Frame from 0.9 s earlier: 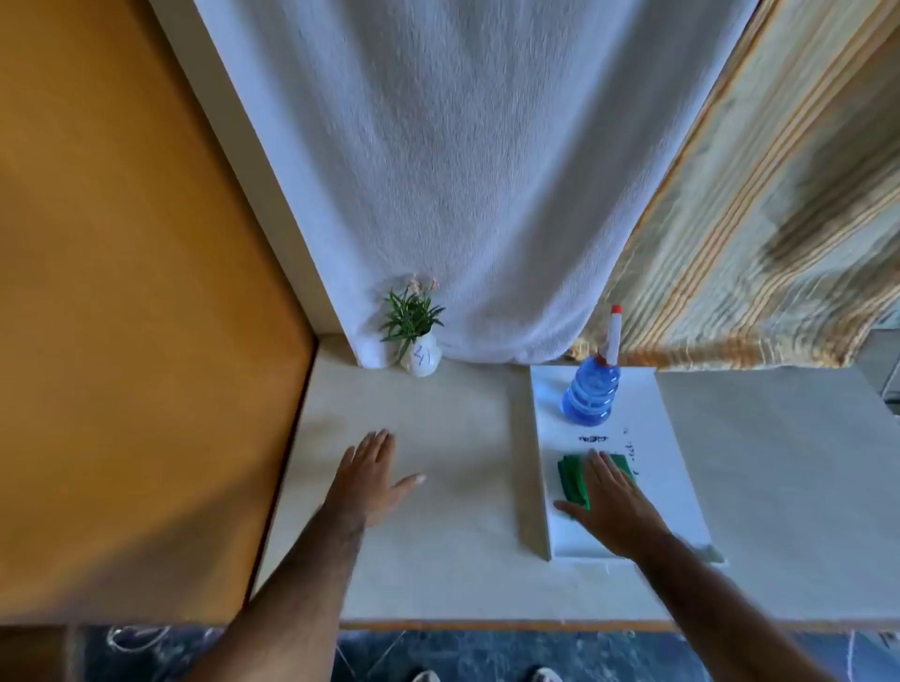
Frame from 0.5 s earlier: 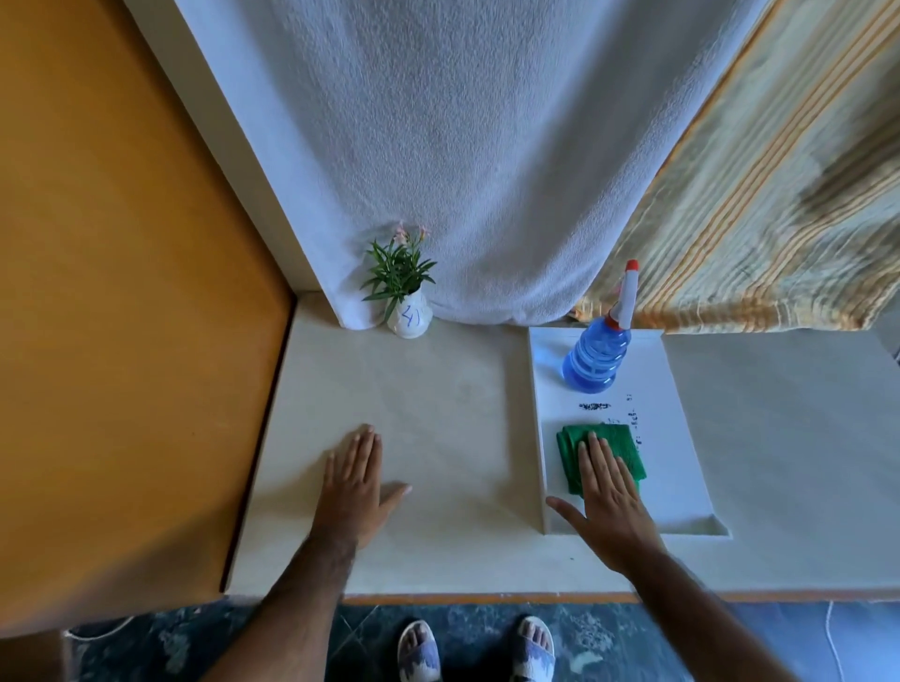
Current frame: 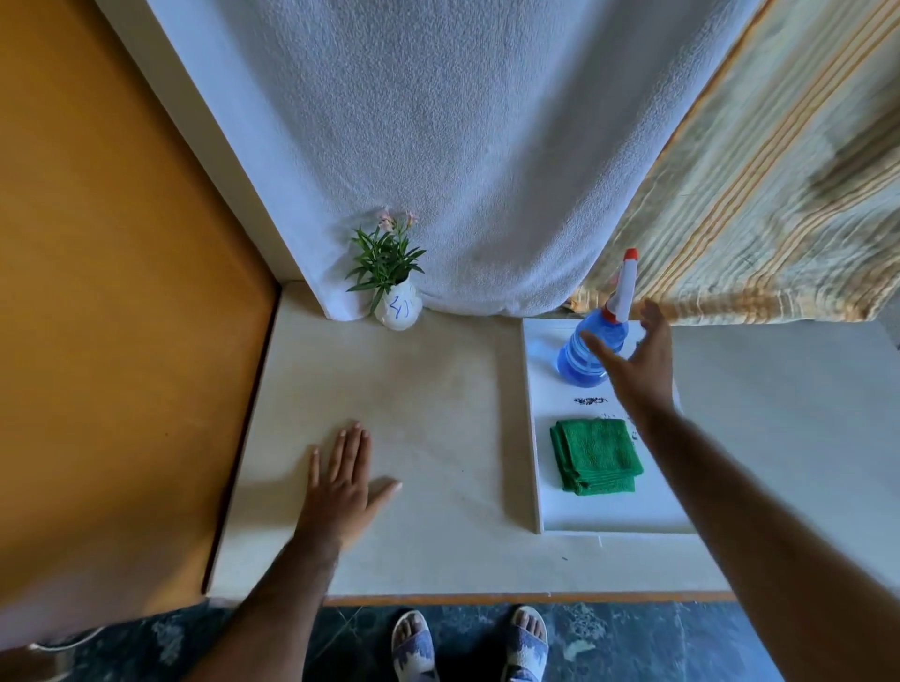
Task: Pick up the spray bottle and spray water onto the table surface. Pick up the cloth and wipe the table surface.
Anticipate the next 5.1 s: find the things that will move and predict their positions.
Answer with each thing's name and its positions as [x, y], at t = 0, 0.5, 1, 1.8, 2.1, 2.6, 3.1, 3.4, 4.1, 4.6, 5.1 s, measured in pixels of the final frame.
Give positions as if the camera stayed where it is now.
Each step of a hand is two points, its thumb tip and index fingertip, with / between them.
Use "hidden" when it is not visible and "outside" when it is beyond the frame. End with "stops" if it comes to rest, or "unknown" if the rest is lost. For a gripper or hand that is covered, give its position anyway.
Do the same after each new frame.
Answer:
blue spray bottle: [595, 337] [594, 341] [499, 380] [455, 403] [457, 403] [535, 330] [579, 336] [577, 335] [587, 330] stops
folded green cloth: [596, 456] [596, 456] [596, 456] [596, 456] [596, 456] [596, 456] [596, 456] [596, 456] [590, 454] [558, 430] [394, 317]
right hand: [586, 337]/[641, 308] [588, 305]/[604, 287] [467, 339]/[464, 323] [410, 349]/[423, 359] [414, 352]/[423, 360] [533, 271]/[545, 263] [575, 282]/[591, 301] [568, 285]/[591, 279] [578, 504]/[587, 438] [589, 461]/[565, 417] [416, 336]/[397, 311]

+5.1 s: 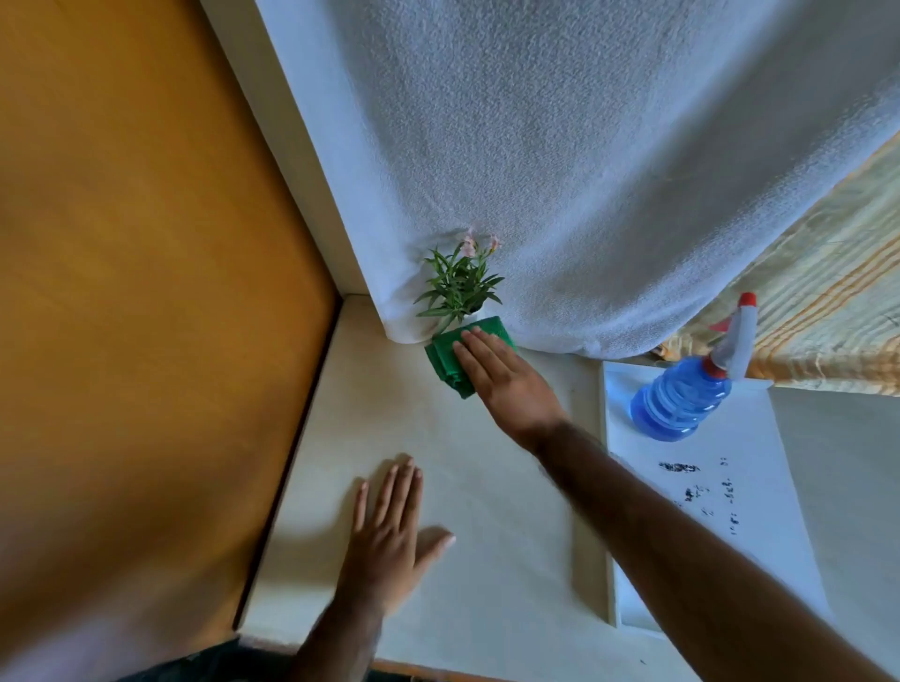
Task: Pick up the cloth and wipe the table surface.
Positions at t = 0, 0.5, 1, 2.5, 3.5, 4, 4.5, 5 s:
folded green cloth: [470, 354] [463, 359] [449, 351] [453, 380] [446, 358] [443, 384] [511, 416] [669, 520]
right hand: [486, 374]/[469, 344] [483, 379]/[459, 353] [468, 363]/[447, 346] [486, 390]/[453, 366] [468, 367]/[444, 353] [475, 388]/[443, 370] [547, 437]/[512, 402] [692, 566]/[673, 509]

